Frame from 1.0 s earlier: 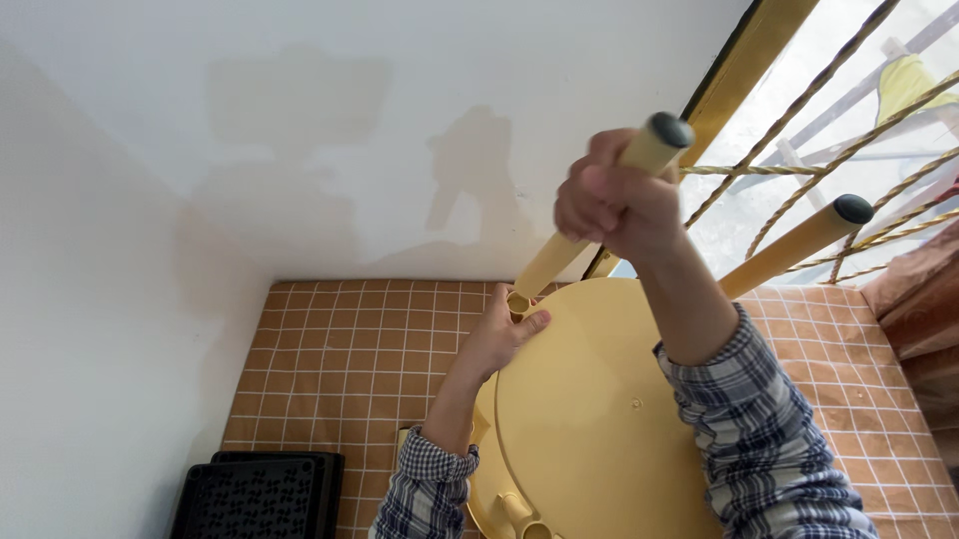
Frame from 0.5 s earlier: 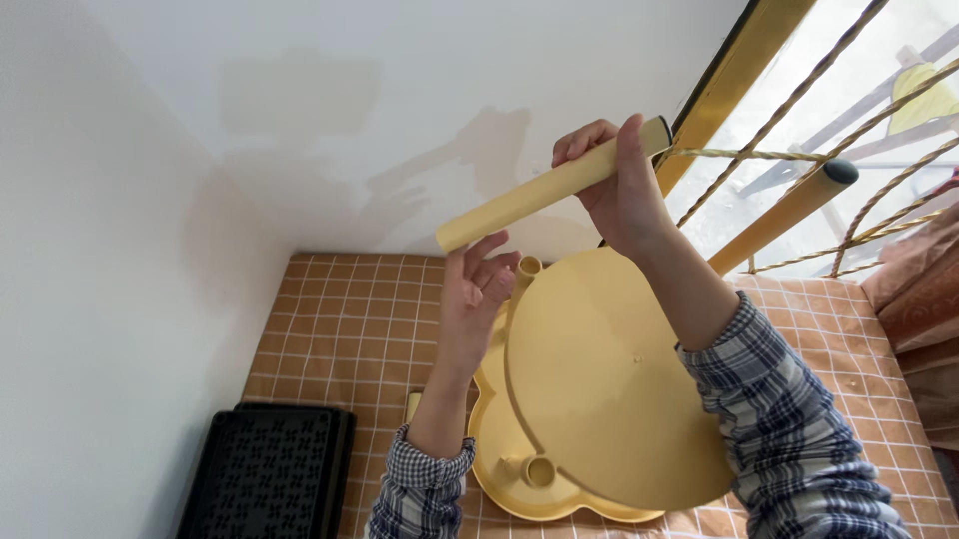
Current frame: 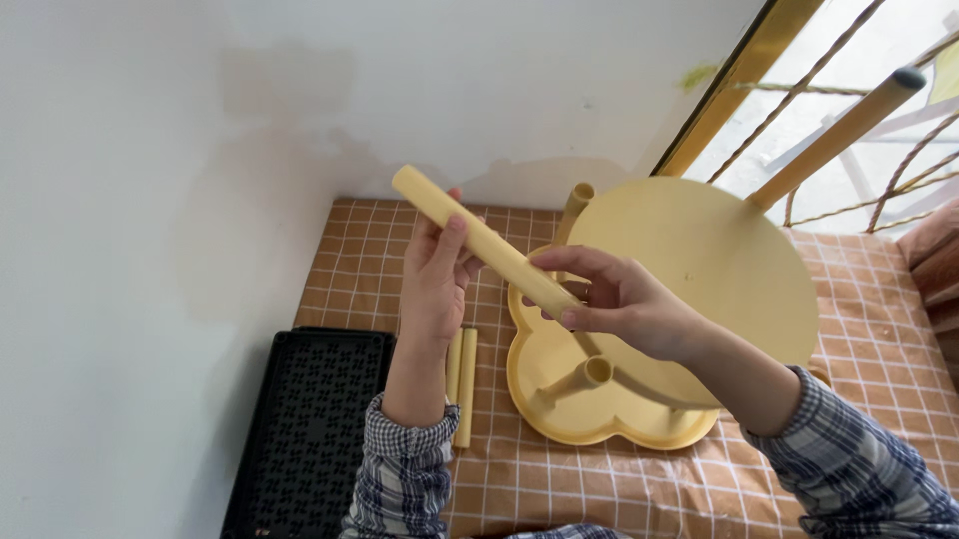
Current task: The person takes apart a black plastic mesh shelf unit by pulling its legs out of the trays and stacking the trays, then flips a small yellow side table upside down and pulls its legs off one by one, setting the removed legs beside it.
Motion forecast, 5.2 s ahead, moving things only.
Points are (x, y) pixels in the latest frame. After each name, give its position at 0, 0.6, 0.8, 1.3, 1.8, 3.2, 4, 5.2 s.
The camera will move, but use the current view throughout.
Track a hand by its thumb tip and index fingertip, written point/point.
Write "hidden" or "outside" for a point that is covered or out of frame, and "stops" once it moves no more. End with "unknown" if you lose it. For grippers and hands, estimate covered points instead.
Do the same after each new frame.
yellow table leg with black cap: (489, 246) (458, 329) (453, 353) (442, 372) (434, 372) stops
yellow table leg with black cap: (833, 141) (833, 141) (833, 141) (833, 141) (833, 141) (760, 177) (764, 186) (826, 187)
left hand: (454, 220)/(457, 193) (466, 369)/(449, 323) (453, 389)/(442, 355) (442, 402)/(437, 376) (454, 398)/(446, 371) (726, 220)/(710, 218) (729, 230)/(713, 224) (753, 265)/(749, 202)
right hand: (565, 316)/(535, 259) (459, 403)/(469, 362) (458, 414)/(465, 378) (469, 413)/(476, 376) (473, 413)/(485, 375) (756, 181)/(768, 171) (751, 175)/(754, 200) (846, 194)/(831, 167)

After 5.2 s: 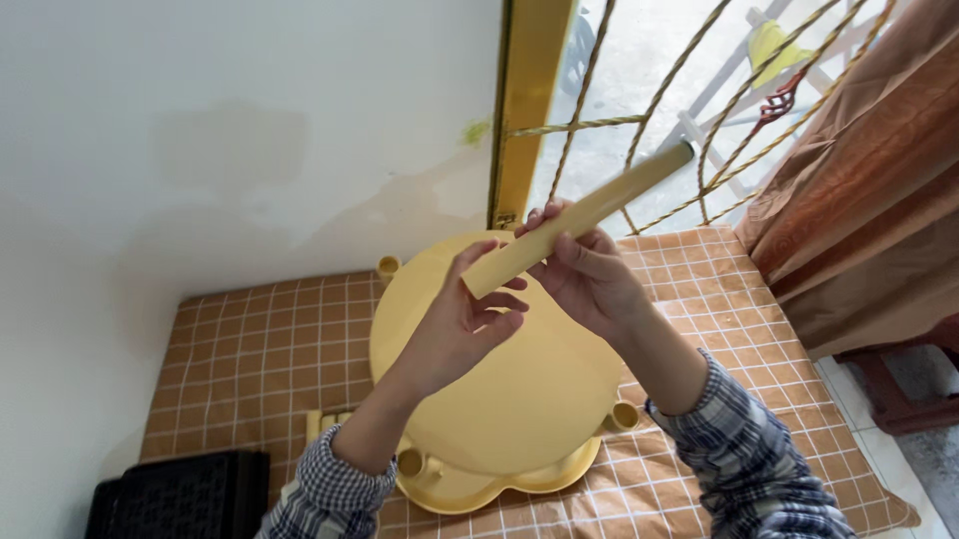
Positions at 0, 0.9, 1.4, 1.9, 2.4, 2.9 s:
yellow table leg with black cap: (577, 220) (291, 455) (302, 455) (320, 466) (307, 486) (307, 486)
left hand: (513, 312)/(503, 251) (279, 433)/(265, 392) (314, 497)/(298, 466) (315, 501)/(307, 477) (370, 472)/(369, 447) (453, 460)/(447, 426)
right hand: (563, 236)/(548, 212) (334, 536)/(340, 486) (330, 526)/(333, 487) (352, 519)/(361, 479) (445, 483)/(479, 452) (486, 466)/(526, 444)

